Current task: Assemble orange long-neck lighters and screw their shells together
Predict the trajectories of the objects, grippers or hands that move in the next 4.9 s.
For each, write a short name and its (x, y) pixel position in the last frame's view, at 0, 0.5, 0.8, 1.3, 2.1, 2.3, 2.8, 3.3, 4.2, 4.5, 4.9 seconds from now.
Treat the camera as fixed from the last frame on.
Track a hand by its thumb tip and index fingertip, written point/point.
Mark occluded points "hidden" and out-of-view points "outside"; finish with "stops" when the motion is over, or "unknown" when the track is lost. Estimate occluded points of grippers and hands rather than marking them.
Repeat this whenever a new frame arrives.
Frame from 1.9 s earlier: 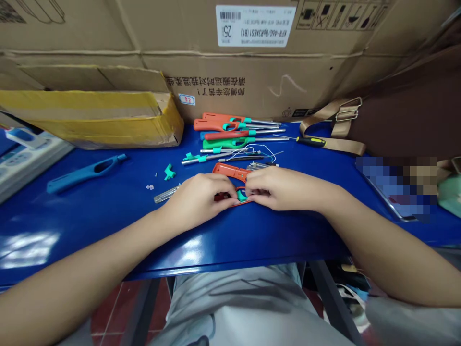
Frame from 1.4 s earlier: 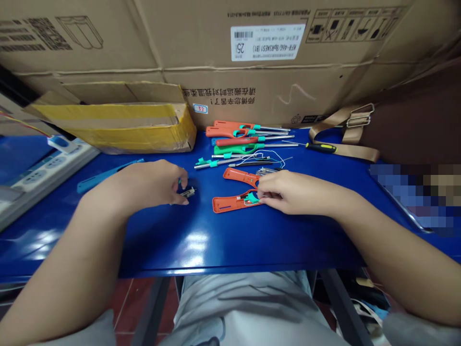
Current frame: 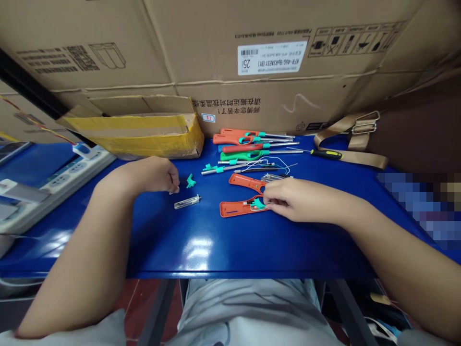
orange lighter body with green trigger and metal neck: (251, 206) (251, 206) (246, 208) (237, 213) (247, 207) (246, 207) (242, 207) (259, 207) stops
clear plastic gas tank: (187, 202) (187, 202) (187, 202) (187, 202) (187, 202) (187, 202) (206, 195) (242, 201) (252, 198) stops
left hand: (170, 187)/(177, 191) (171, 186)/(176, 190) (215, 190)/(214, 192) (248, 207)/(247, 208) (210, 193)/(214, 182) (193, 202)/(199, 190) (203, 204)/(201, 204) (249, 210)/(243, 213) (260, 201)/(244, 218) stops
right hand: (270, 204)/(274, 212) (276, 207)/(272, 212) (257, 209)/(255, 210) (247, 209)/(257, 212) (258, 199)/(263, 205) (258, 199)/(263, 205) (253, 215)/(259, 219) (262, 205)/(263, 211) (264, 201)/(263, 209) (264, 202)/(266, 214) (263, 202)/(265, 214)

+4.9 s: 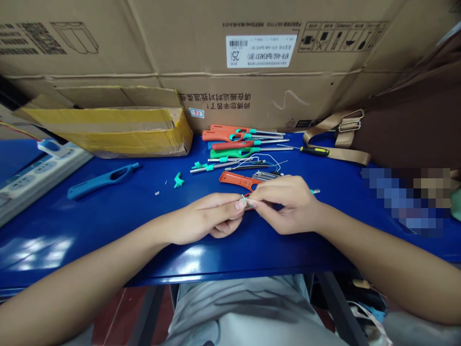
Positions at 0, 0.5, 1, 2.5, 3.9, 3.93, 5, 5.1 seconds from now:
clear plastic gas tank: (242, 200) (241, 198) (243, 193) (241, 205) (232, 202) (232, 202) (235, 189) (234, 193)
left hand: (252, 202)/(232, 221) (253, 198)/(235, 217) (253, 196)/(240, 211) (253, 215)/(238, 226) (258, 207)/(252, 212) (260, 207)/(251, 212) (238, 182)/(237, 206) (235, 180)/(233, 210)
right hand: (254, 201)/(255, 213) (253, 198)/(252, 208) (256, 193)/(250, 197) (252, 209)/(257, 214) (247, 205)/(266, 209) (247, 205)/(266, 209) (246, 194)/(256, 204) (246, 194)/(255, 205)

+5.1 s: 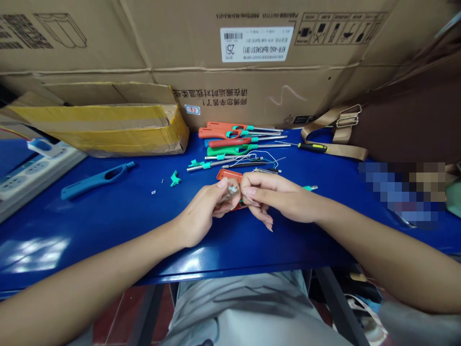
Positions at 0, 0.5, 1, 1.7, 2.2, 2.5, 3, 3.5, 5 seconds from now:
clear plastic gas tank: (230, 190) (237, 199) (238, 200) (239, 197) (241, 200) (241, 200) (242, 199) (241, 201) (233, 206)
left hand: (231, 177)/(230, 207) (238, 187)/(240, 215) (238, 186)/(233, 218) (245, 203)/(246, 207) (246, 205)/(241, 210) (246, 207)/(239, 212) (247, 204)/(240, 210) (247, 208)/(238, 211) (233, 211)/(235, 211)
right hand: (242, 191)/(252, 202) (237, 200)/(250, 210) (239, 201)/(252, 209) (243, 194)/(250, 201) (242, 198)/(253, 204) (236, 201)/(253, 203) (234, 200)/(253, 201) (241, 198)/(250, 203) (249, 205)/(249, 204)

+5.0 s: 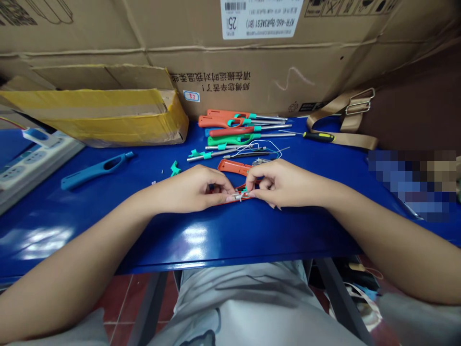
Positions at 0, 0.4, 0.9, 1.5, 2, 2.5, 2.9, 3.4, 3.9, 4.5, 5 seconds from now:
left hand: (235, 201)/(237, 201) (234, 201)/(234, 203) (235, 200)/(234, 204) (234, 200)/(233, 203) (234, 200)/(234, 203) (236, 199)/(236, 202) (237, 200)/(238, 204) (239, 197)/(238, 202) (240, 198)/(240, 201) (241, 194)/(240, 197) (243, 193)/(242, 197)

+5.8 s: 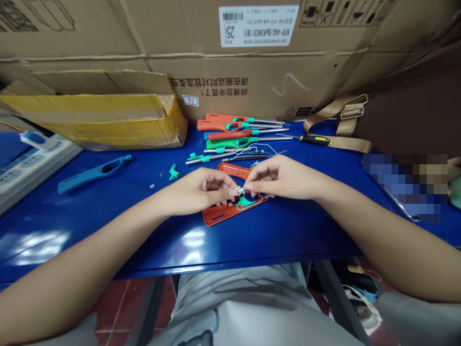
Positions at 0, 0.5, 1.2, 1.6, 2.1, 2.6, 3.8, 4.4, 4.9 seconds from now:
orange lighter body with green trigger and metal neck: (238, 207) (238, 207) (239, 206) (239, 201) (239, 200) (240, 200) (239, 200) (244, 198) (247, 197)
clear plastic gas tank: (235, 192) (235, 191) (228, 211) (228, 207) (233, 201) (233, 201) stops
left hand: (242, 197)/(239, 197) (242, 196)/(239, 196) (233, 213)/(231, 217) (231, 212)/(229, 212) (232, 206)/(231, 203) (231, 206)/(233, 204) (230, 200)/(225, 201) (228, 199)/(230, 197) (239, 207)/(246, 199)
right hand: (244, 192)/(248, 194) (241, 195)/(247, 193) (246, 189)/(245, 194) (240, 203)/(234, 197) (239, 197)/(241, 196) (240, 193)/(244, 195) (242, 196)/(245, 194) (246, 182)/(249, 185) (266, 183)/(262, 183)

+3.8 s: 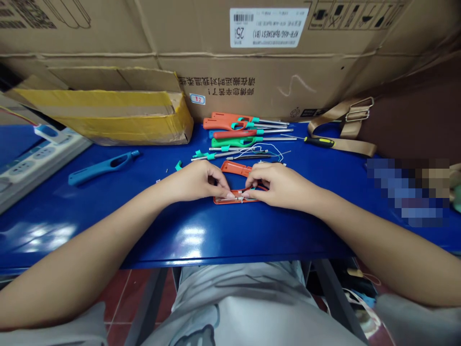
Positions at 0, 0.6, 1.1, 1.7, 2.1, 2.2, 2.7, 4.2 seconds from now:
orange lighter body with green trigger and metal neck: (243, 197) (247, 196) (251, 195) (251, 192) (251, 193) (251, 192) (248, 193) (249, 197)
orange lighter shell cover half: (238, 169) (238, 169) (238, 169) (238, 169) (243, 169) (244, 169) (247, 173) (246, 191)
left hand: (234, 197)/(229, 198) (232, 196)/(234, 194) (243, 204)/(250, 196) (240, 199)/(248, 199) (240, 199)/(246, 199) (240, 199)/(246, 196) (234, 177)/(240, 166) (235, 200)/(238, 192)
right hand: (245, 194)/(248, 192) (250, 180)/(252, 183) (269, 182)/(266, 181) (268, 195)/(269, 198) (265, 186)/(261, 186) (265, 183)/(261, 181) (258, 169)/(262, 173) (258, 200)/(253, 189)

